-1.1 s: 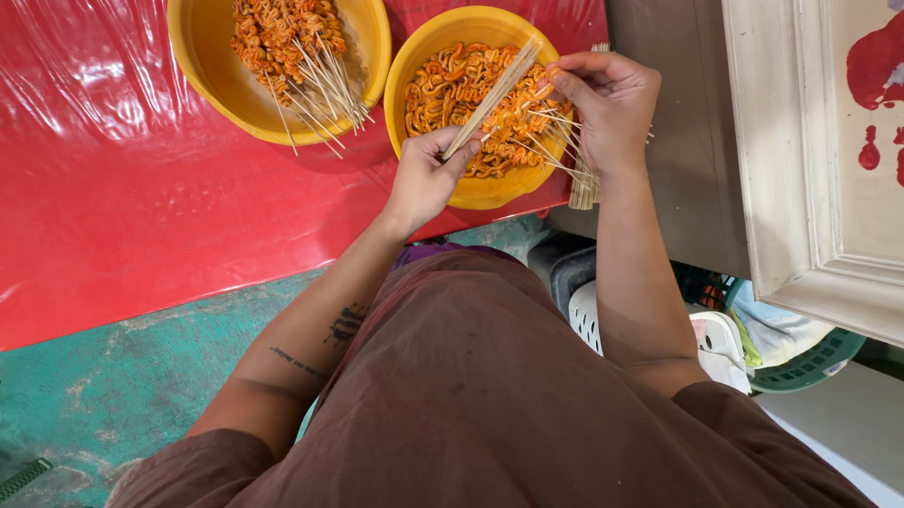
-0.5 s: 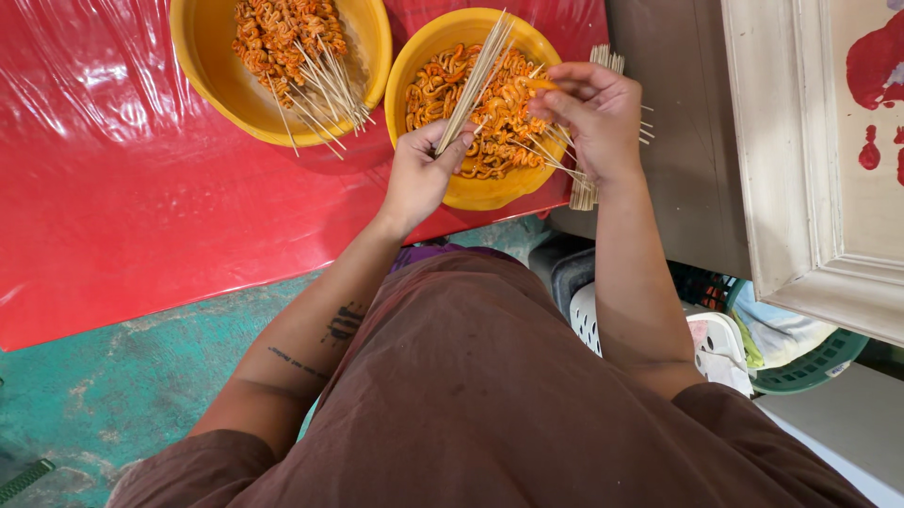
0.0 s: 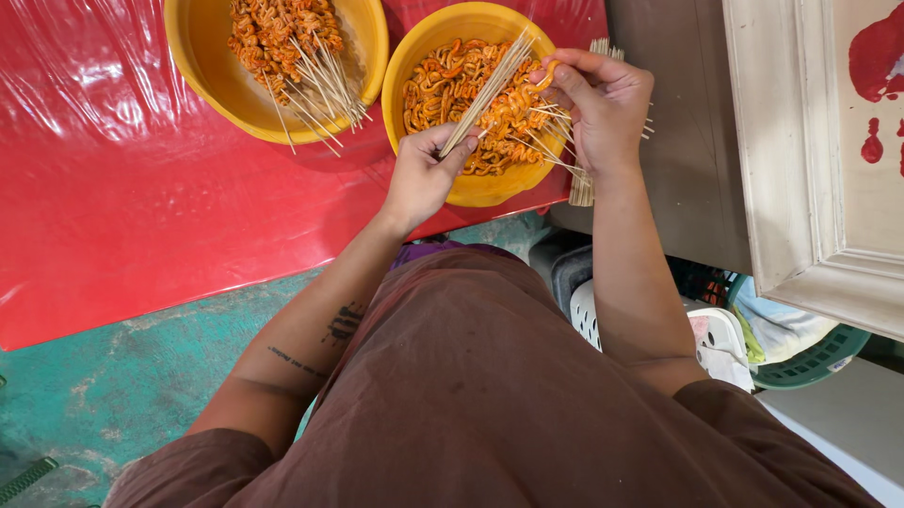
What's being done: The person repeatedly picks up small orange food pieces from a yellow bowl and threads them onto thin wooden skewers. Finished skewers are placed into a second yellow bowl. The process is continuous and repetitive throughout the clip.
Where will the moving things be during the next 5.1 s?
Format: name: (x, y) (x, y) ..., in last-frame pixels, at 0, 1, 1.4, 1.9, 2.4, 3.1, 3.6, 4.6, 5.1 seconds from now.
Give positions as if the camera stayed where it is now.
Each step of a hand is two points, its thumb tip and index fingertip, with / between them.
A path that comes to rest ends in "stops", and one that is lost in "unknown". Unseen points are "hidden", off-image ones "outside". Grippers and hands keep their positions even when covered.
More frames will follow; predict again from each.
bundle of wooden skewers: (483, 99) (464, 122) (463, 119) (466, 124) (466, 123) (413, 118) (418, 122) (438, 120) (441, 116)
left hand: (473, 143)/(480, 138) (486, 144)/(492, 148) (479, 148)/(488, 146) (484, 153)/(492, 151) (487, 145)/(494, 150) (430, 133)/(434, 140) (432, 140)/(437, 149) (451, 145)/(453, 151) (453, 140)/(454, 150)
right hand: (559, 66)/(556, 54) (514, 109)/(518, 84) (508, 114)/(512, 99) (536, 81)/(526, 77) (502, 118)/(505, 92) (500, 163)/(493, 160) (491, 142)/(493, 138) (486, 158)/(490, 150) (477, 165)/(477, 153)

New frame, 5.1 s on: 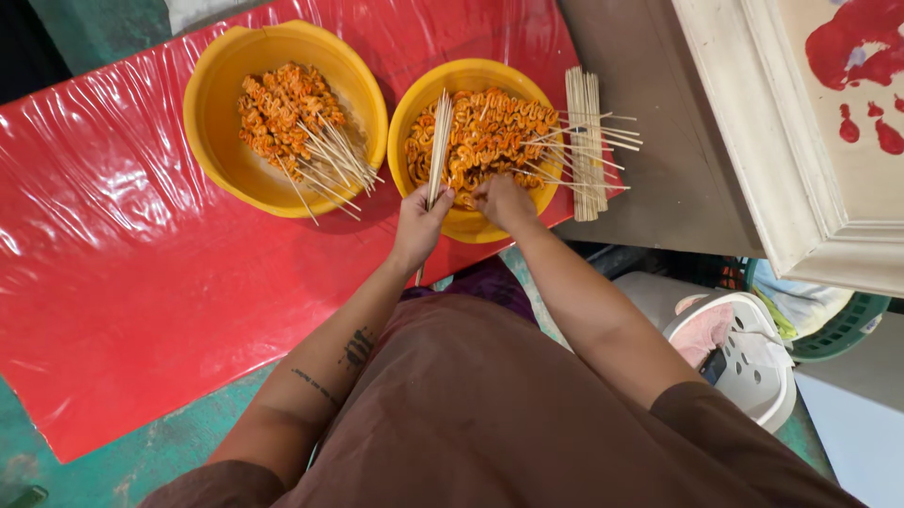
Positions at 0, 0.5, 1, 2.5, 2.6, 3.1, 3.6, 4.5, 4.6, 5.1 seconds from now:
bundle of wooden skewers: (436, 172) (439, 173) (436, 177) (470, 158) (456, 149) (453, 169) (448, 179) (456, 182) (456, 183) (461, 175)
orange food strip: hidden hidden (475, 196) (492, 197) (490, 196) (500, 195) (535, 153) (544, 151) (542, 150) (556, 128)
left hand: (451, 192)/(453, 201) (454, 192)/(457, 199) (464, 200)/(456, 199) (472, 185)/(467, 182) (459, 175)/(453, 170) (462, 184)/(471, 188) (462, 207)/(466, 208) (474, 209)/(478, 205) stops
right hand: (478, 208)/(476, 196) (479, 209)/(480, 199) (481, 199)/(485, 193) (496, 202)/(500, 190) (504, 205)/(506, 196) (505, 199)/(501, 190) (552, 129)/(544, 125) (551, 136)/(549, 132) (547, 140)/(545, 132) (574, 123)/(576, 111)

